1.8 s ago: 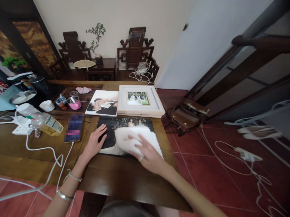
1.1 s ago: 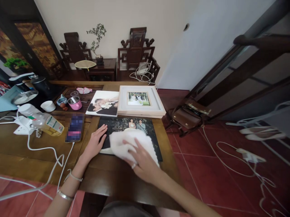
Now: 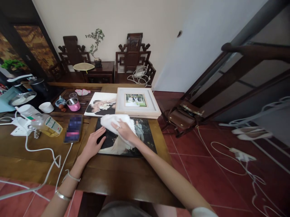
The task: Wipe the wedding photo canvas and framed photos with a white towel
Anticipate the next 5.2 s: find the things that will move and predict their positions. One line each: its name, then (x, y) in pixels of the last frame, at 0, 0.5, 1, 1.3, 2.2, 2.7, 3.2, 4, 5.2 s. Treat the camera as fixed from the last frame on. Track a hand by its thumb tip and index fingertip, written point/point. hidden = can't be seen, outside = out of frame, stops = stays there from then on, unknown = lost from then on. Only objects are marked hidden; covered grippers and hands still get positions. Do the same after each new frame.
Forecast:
white towel: (118, 125) (149, 129) (139, 135) (146, 128) (138, 138) (132, 124) (130, 141) (133, 148) (134, 126)
right hand: (112, 123)/(112, 124) (145, 135)/(142, 135) (136, 142)/(133, 140) (140, 133)/(138, 132) (132, 146)/(129, 146) (125, 129)/(123, 126) (124, 151)/(119, 149) (129, 160)/(126, 160) (130, 128)/(128, 126)

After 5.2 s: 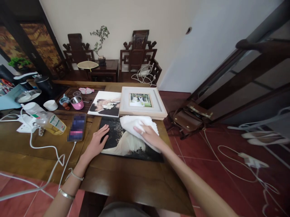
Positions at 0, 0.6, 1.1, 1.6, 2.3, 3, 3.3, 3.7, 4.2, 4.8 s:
white towel: (139, 127) (132, 151) (129, 131) (143, 136) (127, 149) (134, 127) (150, 132) (145, 141) (142, 152) (140, 131)
left hand: (108, 136)/(112, 129) (108, 135)/(111, 129) (105, 133)/(107, 123) (108, 136)/(112, 129) (105, 135)/(110, 126) (109, 137)/(113, 131) stops
right hand: (134, 129)/(132, 127) (126, 164)/(120, 161) (119, 140)/(115, 138) (137, 143)/(134, 144) (123, 163)/(120, 162) (130, 126)/(128, 130) (145, 139)/(143, 141) (143, 149)/(140, 150) (138, 163)/(136, 167) (131, 136)/(128, 134)

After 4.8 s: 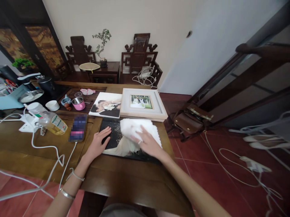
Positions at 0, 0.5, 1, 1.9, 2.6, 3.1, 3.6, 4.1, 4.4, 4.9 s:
white towel: (140, 132) (151, 136) (133, 148) (143, 157) (133, 144) (134, 130) (128, 156) (117, 125) (125, 126) (148, 149)
left hand: (110, 137)/(113, 131) (110, 138)/(113, 131) (109, 138)/(113, 131) (109, 138)/(113, 131) (110, 138)/(113, 131) (109, 138)/(112, 128) (108, 137)/(109, 125) (109, 138)/(111, 129) stops
right hand: (131, 137)/(129, 135) (149, 141)/(145, 143) (124, 157)/(120, 155) (138, 171)/(133, 171) (124, 152)/(119, 149) (124, 132)/(122, 132) (121, 170)/(116, 168) (112, 118)/(110, 122) (119, 124)/(118, 129) (142, 158)/(139, 159)

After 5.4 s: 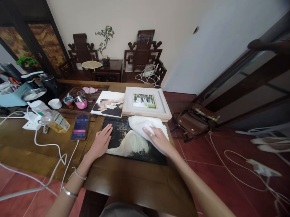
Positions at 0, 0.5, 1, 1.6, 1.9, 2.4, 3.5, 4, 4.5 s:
white towel: (148, 128) (146, 154) (150, 131) (138, 126) (134, 144) (131, 124) (124, 143) (136, 133) (132, 127)
left hand: (110, 136)/(114, 128) (110, 136)/(115, 128) (110, 136)/(114, 128) (110, 136)/(115, 128) (110, 136)/(114, 128) (110, 137)/(114, 128) (106, 134)/(108, 123) (111, 136)/(115, 128) (110, 136)/(114, 128)
right hand: (143, 130)/(141, 134) (142, 164)/(138, 165) (143, 134)/(141, 137) (132, 126)/(130, 125) (124, 151)/(121, 149) (122, 124)/(121, 124) (112, 154)/(108, 152) (131, 130)/(128, 134) (127, 123)/(126, 128)

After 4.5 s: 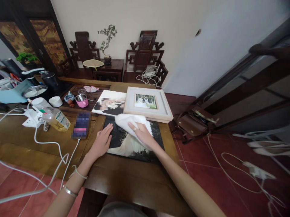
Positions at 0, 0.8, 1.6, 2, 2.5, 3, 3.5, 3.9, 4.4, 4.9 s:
white towel: (134, 127) (152, 135) (147, 138) (137, 141) (153, 131) (126, 143) (137, 129) (129, 126) (147, 136) (145, 144)
dark wedding photo canvas with white back and stand: (135, 139) (135, 139) (135, 139) (135, 139) (135, 139) (135, 139) (135, 139) (135, 139) (131, 139) (129, 142)
left hand: (111, 135)/(115, 127) (111, 136)/(115, 127) (112, 135)/(115, 128) (112, 135)/(115, 126) (112, 135)/(116, 127) (107, 132)/(109, 121) (112, 136)/(117, 129) (113, 136)/(117, 129) (108, 130)/(107, 122) (90, 124)/(96, 120)
right hand: (129, 122)/(127, 127) (149, 138)/(148, 144) (141, 143)/(139, 145) (128, 146)/(125, 144) (148, 133)/(147, 140) (116, 154)/(112, 153) (131, 126)/(127, 129) (125, 123)/(123, 128) (137, 143)/(134, 141) (142, 154)/(138, 154)

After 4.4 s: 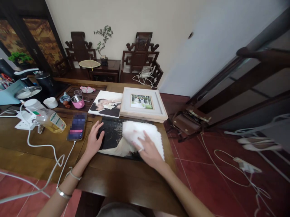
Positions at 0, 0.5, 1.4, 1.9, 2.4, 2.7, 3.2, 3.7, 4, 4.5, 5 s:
white towel: (143, 136) (142, 144) (255, 119) (189, 159) (211, 150) (162, 146) (156, 146) (152, 139) (150, 138) (149, 139) (155, 154)
dark wedding photo canvas with white back and stand: (128, 139) (126, 143) (193, 140) (145, 150) (129, 145) (128, 142) stops
left hand: (104, 131)/(104, 123) (86, 126)/(93, 121) (115, 144)/(109, 134) (106, 140)/(105, 140) (106, 129)/(105, 130) (109, 131)/(105, 128) (108, 134)/(101, 128) (107, 137)/(110, 128) (106, 135)/(108, 126) stops
right hand: (134, 143)/(130, 141) (138, 154)/(134, 154) (216, 150)/(230, 138) (200, 147)/(186, 142) (199, 167)/(206, 180) (163, 159)/(162, 169) (156, 161)/(145, 160) (153, 154)/(144, 152) (151, 153)/(141, 151) (150, 151)/(143, 151) (161, 174)/(147, 171)

